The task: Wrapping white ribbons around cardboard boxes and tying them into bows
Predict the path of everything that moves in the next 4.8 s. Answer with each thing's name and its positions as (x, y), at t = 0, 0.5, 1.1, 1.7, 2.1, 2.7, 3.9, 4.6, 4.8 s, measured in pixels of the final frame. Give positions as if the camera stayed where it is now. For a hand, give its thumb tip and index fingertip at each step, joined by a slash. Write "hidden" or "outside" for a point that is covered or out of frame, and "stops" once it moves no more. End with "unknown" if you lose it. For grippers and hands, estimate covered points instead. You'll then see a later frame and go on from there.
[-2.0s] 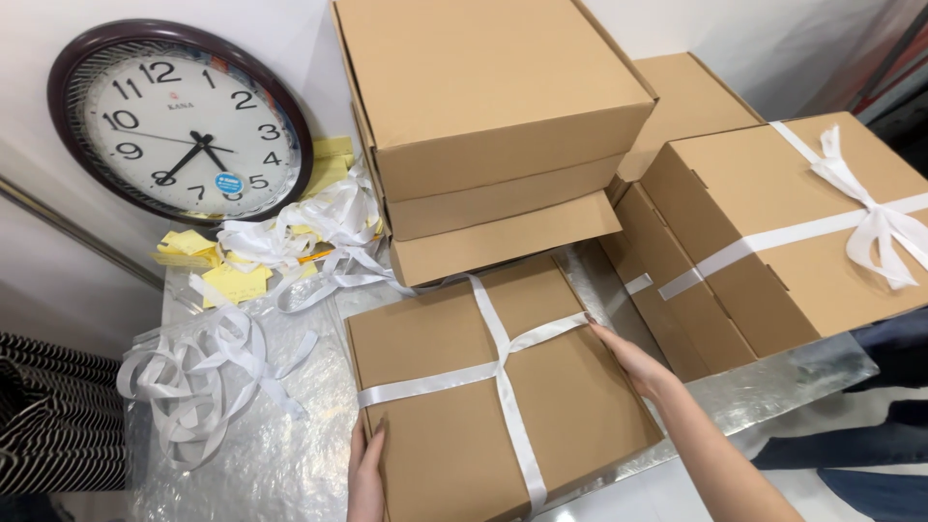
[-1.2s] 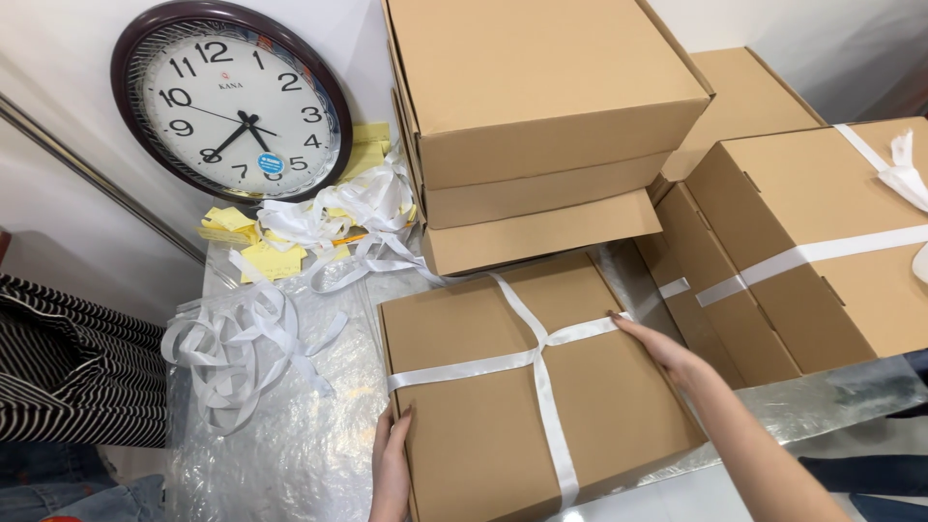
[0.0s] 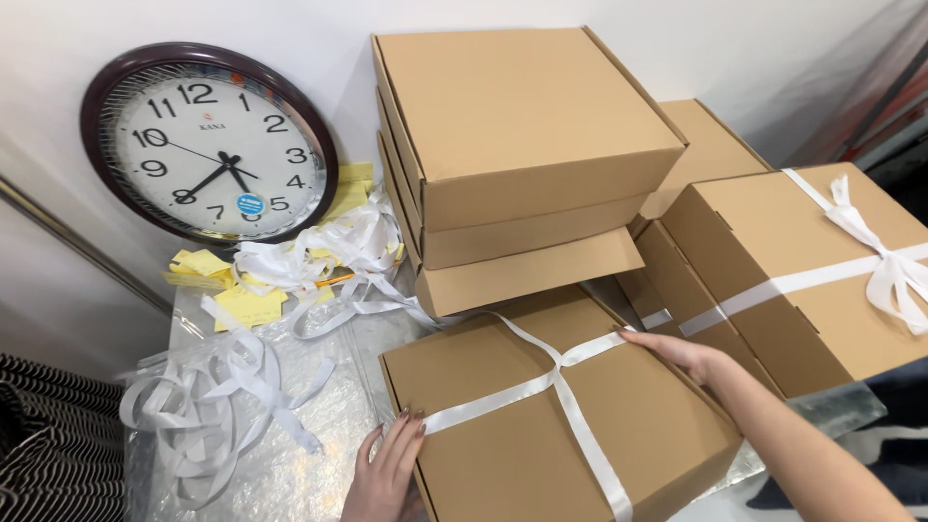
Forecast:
flat brown cardboard box: (563, 406) (564, 424) (576, 417) (592, 409) (596, 361) (570, 336) (549, 223) (570, 210) (588, 205)
white satin ribbon: (558, 368) (564, 376) (572, 352) (591, 332) (667, 333) (657, 349) (677, 363) (559, 346) (562, 344)
left hand: (433, 478)/(421, 433) (428, 491)/(433, 460) (462, 516)/(439, 433) (481, 472)/(458, 410) (483, 460)/(443, 386) (501, 459)/(427, 380) (481, 433)/(427, 377) (467, 455)/(425, 418) (477, 469)/(428, 403)
right hand: (619, 331)/(611, 362) (623, 337)/(622, 371) (708, 318)/(677, 336) (798, 383)/(734, 357) (742, 402)/(689, 396) (642, 430)/(621, 423) (536, 374)/(539, 359) (556, 369)/(557, 365) (561, 372)/(562, 370)

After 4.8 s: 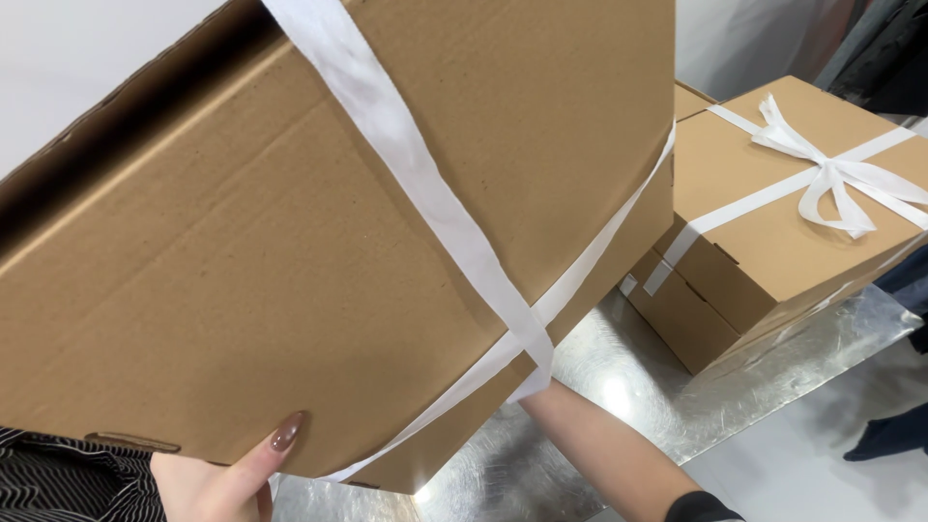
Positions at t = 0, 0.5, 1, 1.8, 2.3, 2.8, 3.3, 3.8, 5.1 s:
flat brown cardboard box: (370, 225) (367, 232) (280, 202) (310, 255) (369, 319) (455, 392) (476, 410) (493, 430) (524, 400)
white satin ribbon: (525, 328) (534, 320) (458, 271) (431, 363) (446, 414) (487, 465) (512, 477) (550, 451) (521, 372)
left hand: (297, 426)/(259, 388) (271, 432)/(234, 369) (94, 429)/outside (213, 442)/(161, 384) (297, 464)/(253, 426) (378, 492)/(345, 472) (398, 503)/(372, 485) (404, 520)/(393, 510) (437, 388)/(406, 350)
right hand: (529, 353)/(530, 351) (527, 352)/(530, 355) (483, 356)/(491, 367) (493, 402)/(481, 421) (625, 479)/(608, 465) (596, 460)/(582, 458) (516, 499)/(554, 502) (588, 515)/outside (499, 355)/(544, 356)

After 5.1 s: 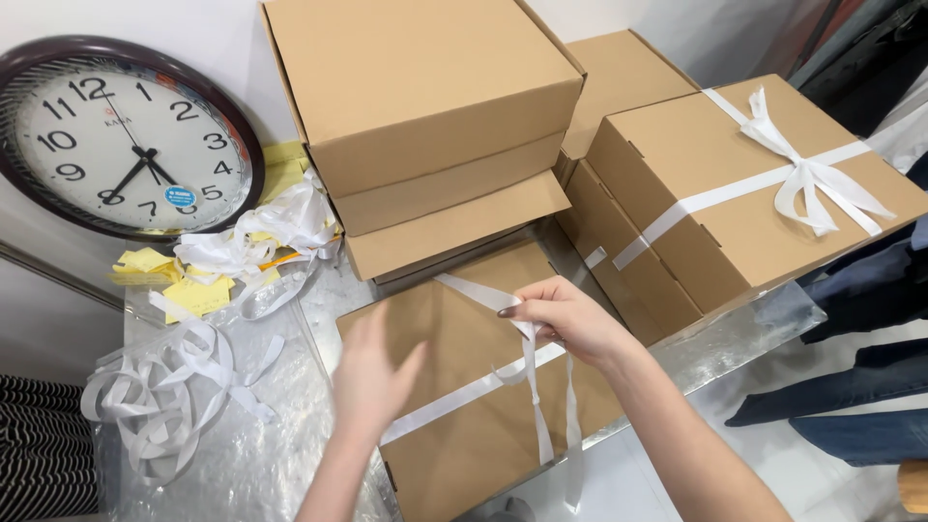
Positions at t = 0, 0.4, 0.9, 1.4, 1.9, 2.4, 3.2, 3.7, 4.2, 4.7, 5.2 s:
white satin ribbon: (525, 336) (531, 329) (544, 322) (547, 309) (550, 308) (542, 297) (543, 290) (551, 289) (543, 290) (525, 329) (510, 338)
left hand: (419, 346)/(384, 302) (482, 293)/(483, 306) (456, 240)/(474, 257) (424, 223)/(445, 235) (433, 220)/(452, 232) (448, 191)/(475, 215) (438, 173)/(468, 202) (450, 184)/(477, 210) (470, 268)/(498, 275) (524, 377)/(540, 365) (568, 421)/(571, 416)
right hand: (501, 316)/(553, 321) (516, 302)/(523, 322) (570, 284)/(549, 264) (576, 245)/(544, 236) (559, 265)/(537, 237) (542, 257)/(539, 256) (542, 246)/(543, 258) (548, 258)/(549, 269) (534, 219)/(549, 250) (483, 197)/(508, 230) (386, 249)/(420, 260)

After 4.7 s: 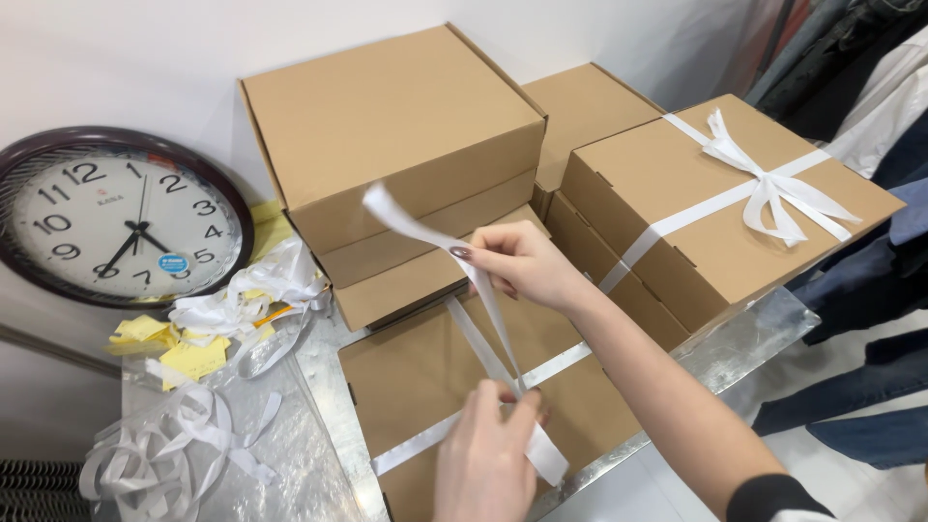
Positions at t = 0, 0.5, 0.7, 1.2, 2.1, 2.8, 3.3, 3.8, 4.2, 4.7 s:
white satin ribbon: (515, 374) (504, 381) (505, 380) (510, 384) (491, 373) (482, 366) stops
left hand: (521, 421)/(535, 407) (571, 461)/(573, 456) (576, 463)/(572, 467) (564, 478)/(577, 470) (472, 427)/(481, 405) (461, 355)/(476, 366) (462, 349)/(469, 366) (449, 367)/(454, 374) (445, 357)/(447, 383) (471, 354)/(472, 357)
right hand: (460, 249)/(488, 278) (375, 302)/(409, 310) (394, 333)/(401, 345) (496, 337)/(511, 351) (471, 346)/(491, 350) (471, 348)/(478, 354) (467, 344)/(472, 352) (465, 329)/(484, 342) (465, 325)/(490, 338) (463, 330)/(479, 341)

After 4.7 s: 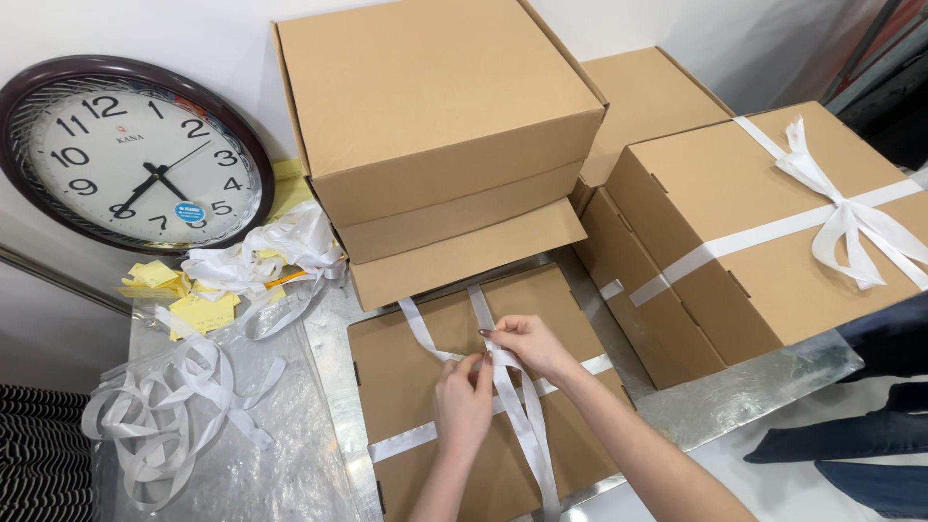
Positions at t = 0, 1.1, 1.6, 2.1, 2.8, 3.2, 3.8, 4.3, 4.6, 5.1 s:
left hand: (486, 358)/(487, 359) (492, 357)/(497, 375) (498, 361)/(500, 380) (498, 364)/(490, 385) (494, 353)/(502, 376) (495, 355)/(505, 380) (485, 372)/(459, 399) (468, 402)/(460, 432) (460, 412)/(453, 439) (452, 415)/(454, 434)
right hand: (482, 331)/(497, 345) (526, 352)/(504, 350) (516, 373)/(490, 342) (500, 384)/(492, 387) (505, 380)/(505, 394) (496, 384)/(492, 395) (538, 321)/(559, 333) (544, 310)/(570, 312) (548, 301)/(567, 302) (544, 297)/(565, 299)

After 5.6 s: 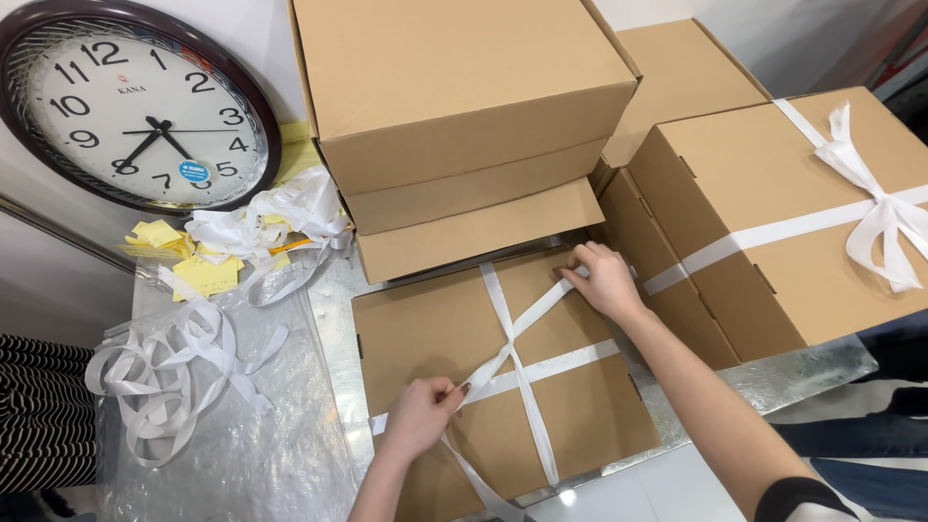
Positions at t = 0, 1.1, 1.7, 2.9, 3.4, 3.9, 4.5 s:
white satin ribbon: (512, 344) (498, 355) (509, 354) (507, 319) (512, 317) (519, 313) (536, 305)
left hand: (465, 386)/(450, 416) (419, 402)/(414, 431) (469, 406)/(474, 406) (507, 331)/(512, 339) (513, 324)/(509, 337) (520, 320)/(524, 324) (542, 319)/(543, 330)
right hand: (563, 273)/(575, 270) (499, 347)/(500, 361) (511, 348)/(502, 350) (544, 321)/(520, 300) (532, 318)/(531, 308) (556, 324)/(558, 316) (555, 293)/(558, 295)

